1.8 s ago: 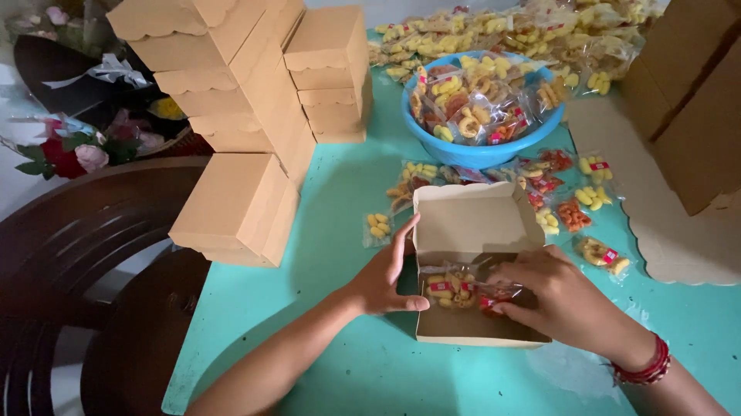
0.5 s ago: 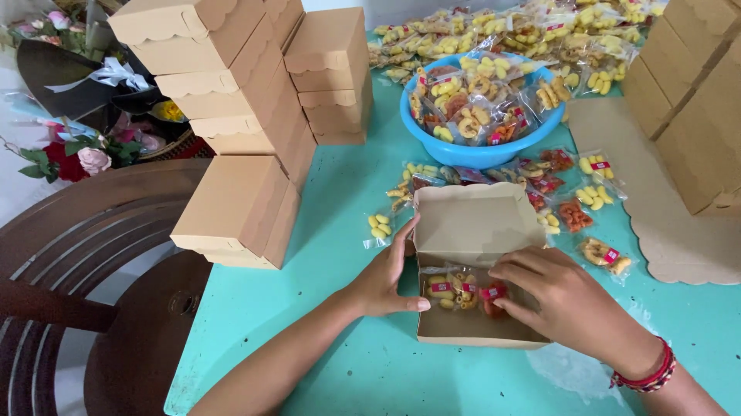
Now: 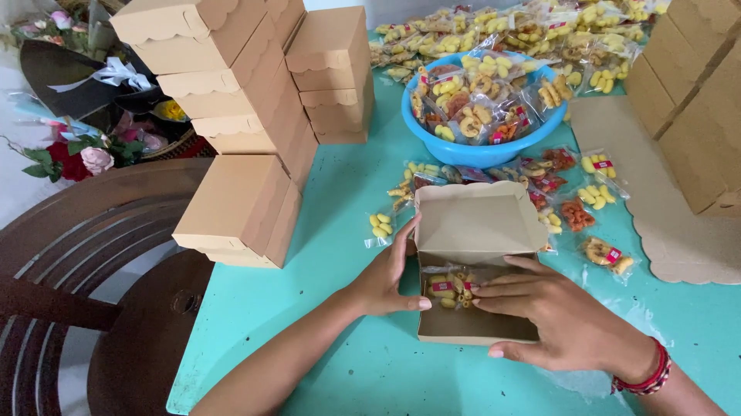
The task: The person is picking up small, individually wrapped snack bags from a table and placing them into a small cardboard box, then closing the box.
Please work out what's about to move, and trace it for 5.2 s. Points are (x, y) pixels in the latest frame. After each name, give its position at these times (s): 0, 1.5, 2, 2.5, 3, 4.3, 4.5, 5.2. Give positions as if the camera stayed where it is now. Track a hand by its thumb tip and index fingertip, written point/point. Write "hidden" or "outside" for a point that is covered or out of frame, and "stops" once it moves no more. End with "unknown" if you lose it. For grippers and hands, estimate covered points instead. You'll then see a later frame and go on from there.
left hand: (432, 302)/(420, 214) (431, 302)/(418, 215) (424, 290)/(417, 215) (404, 253)/(398, 211) (400, 241)/(391, 205) (403, 251)/(405, 233) (402, 253)/(407, 236) (398, 255)/(411, 239)
right hand: (485, 354)/(468, 306) (542, 232)/(536, 207) (534, 242)/(537, 199) (543, 231)/(541, 195) (543, 233)/(537, 200) (538, 252)/(529, 223) (543, 254)/(531, 220) (550, 245)/(525, 235)

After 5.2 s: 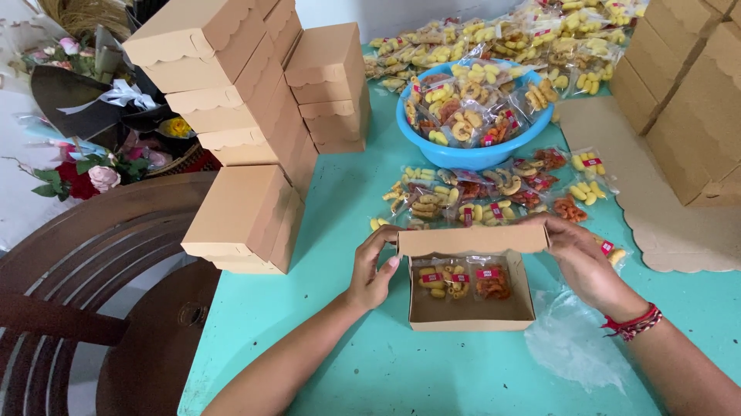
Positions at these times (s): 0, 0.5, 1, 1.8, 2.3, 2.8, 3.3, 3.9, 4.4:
left hand: (396, 255)/(408, 240) (412, 260)/(424, 251) (417, 275)/(430, 247) (420, 276)/(432, 247) stops
right hand: (542, 240)/(518, 232) (525, 247)/(511, 243) (514, 261)/(501, 246) (507, 270)/(496, 252) stops

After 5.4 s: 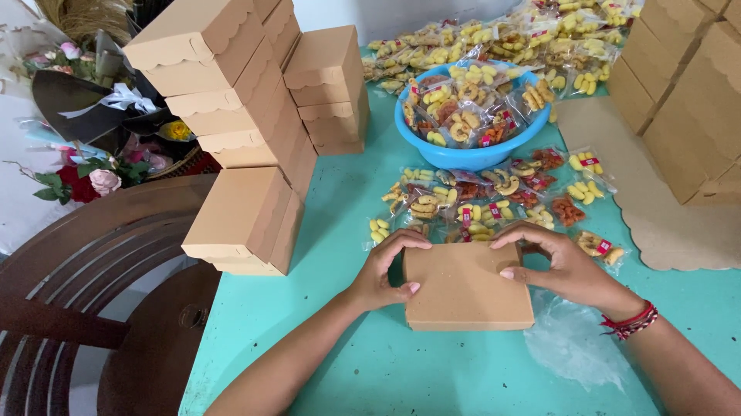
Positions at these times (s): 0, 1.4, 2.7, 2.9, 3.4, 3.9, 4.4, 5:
brown cardboard box with scalloped lid: (468, 287) (468, 286) (470, 288) (472, 290) (473, 293) (471, 291) (461, 268) (438, 227)
left hand: (420, 281)/(430, 248) (413, 304)/(436, 251) (420, 331)/(441, 254) (421, 330)/(442, 254) (416, 348)/(440, 253) (417, 330)/(435, 249) (410, 321)/(414, 232) (412, 292)/(383, 207)
right hand: (503, 270)/(491, 250) (505, 270)/(488, 250) (507, 297)/(485, 252) (507, 298)/(484, 251) (512, 296)/(483, 250) (531, 264)/(489, 239) (535, 236)/(498, 225) (527, 241)/(491, 243)

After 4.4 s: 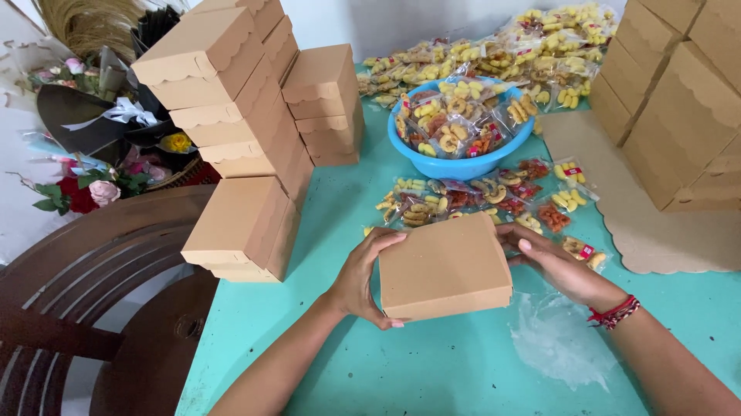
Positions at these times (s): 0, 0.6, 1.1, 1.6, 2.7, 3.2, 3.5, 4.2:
brown cardboard box with scalloped lid: (445, 268) (424, 230) (357, 172) (319, 48) (316, 44) (318, 43) (320, 38) (309, 46)
left hand: (400, 323)/(404, 237) (403, 295)/(375, 213) (370, 225)/(306, 173) (350, 93)/(275, 50) (340, 81)/(319, 42) (336, 79)/(318, 39) (340, 77)/(319, 37) (444, 312)/(452, 262)
right hand: (519, 241)/(485, 232) (512, 246)/(479, 249) (505, 256)/(476, 254) (503, 262)/(477, 251) (499, 274)/(474, 256) (499, 276)/(474, 259) (501, 277)/(477, 261) (499, 271)/(482, 251)

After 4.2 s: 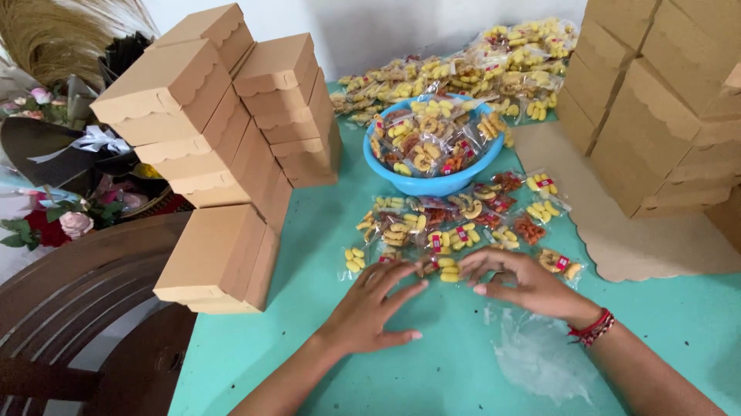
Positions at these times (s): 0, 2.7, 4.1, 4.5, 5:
brown cardboard box with scalloped lid: hidden (628, 216) (449, 329) (451, 335) (454, 341)
left hand: (422, 334)/(428, 282) (396, 304)/(368, 244) (400, 378)/(408, 281) (385, 382)/(406, 289) (373, 348)/(399, 296)
right hand: (474, 289)/(457, 269) (680, 312)/outside (511, 361)/(466, 284) (511, 340)/(471, 285) (510, 340)/(472, 287)

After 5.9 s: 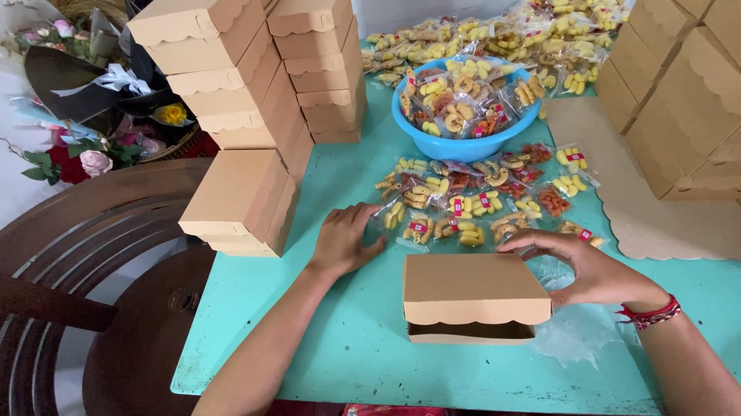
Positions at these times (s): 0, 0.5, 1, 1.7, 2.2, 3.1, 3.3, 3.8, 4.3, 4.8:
brown cardboard box with scalloped lid: (475, 297) (474, 295) (469, 274) (468, 263) stops
small clear bag of yellow snacks: (393, 215) (396, 225) (387, 228) (389, 225) (390, 228) (370, 210) (358, 201) (462, 296) (471, 305) (470, 302)
left hand: (382, 238)/(379, 210) (384, 234)/(386, 223) (387, 237)/(388, 222) (393, 242)/(388, 214) (387, 241)/(385, 214) (378, 224)/(360, 199) (364, 211)/(356, 188) (462, 323)/(468, 279) (444, 309)/(470, 289) (477, 305)/(493, 275)
right hand: (530, 303)/(498, 250) (539, 294)/(498, 249) (528, 251)/(522, 249) (528, 226)/(519, 212) (527, 223)/(517, 210) (532, 221)/(522, 212) (530, 220)/(519, 213) (531, 222)/(518, 216) (531, 226)/(519, 219) (524, 232)/(515, 220)

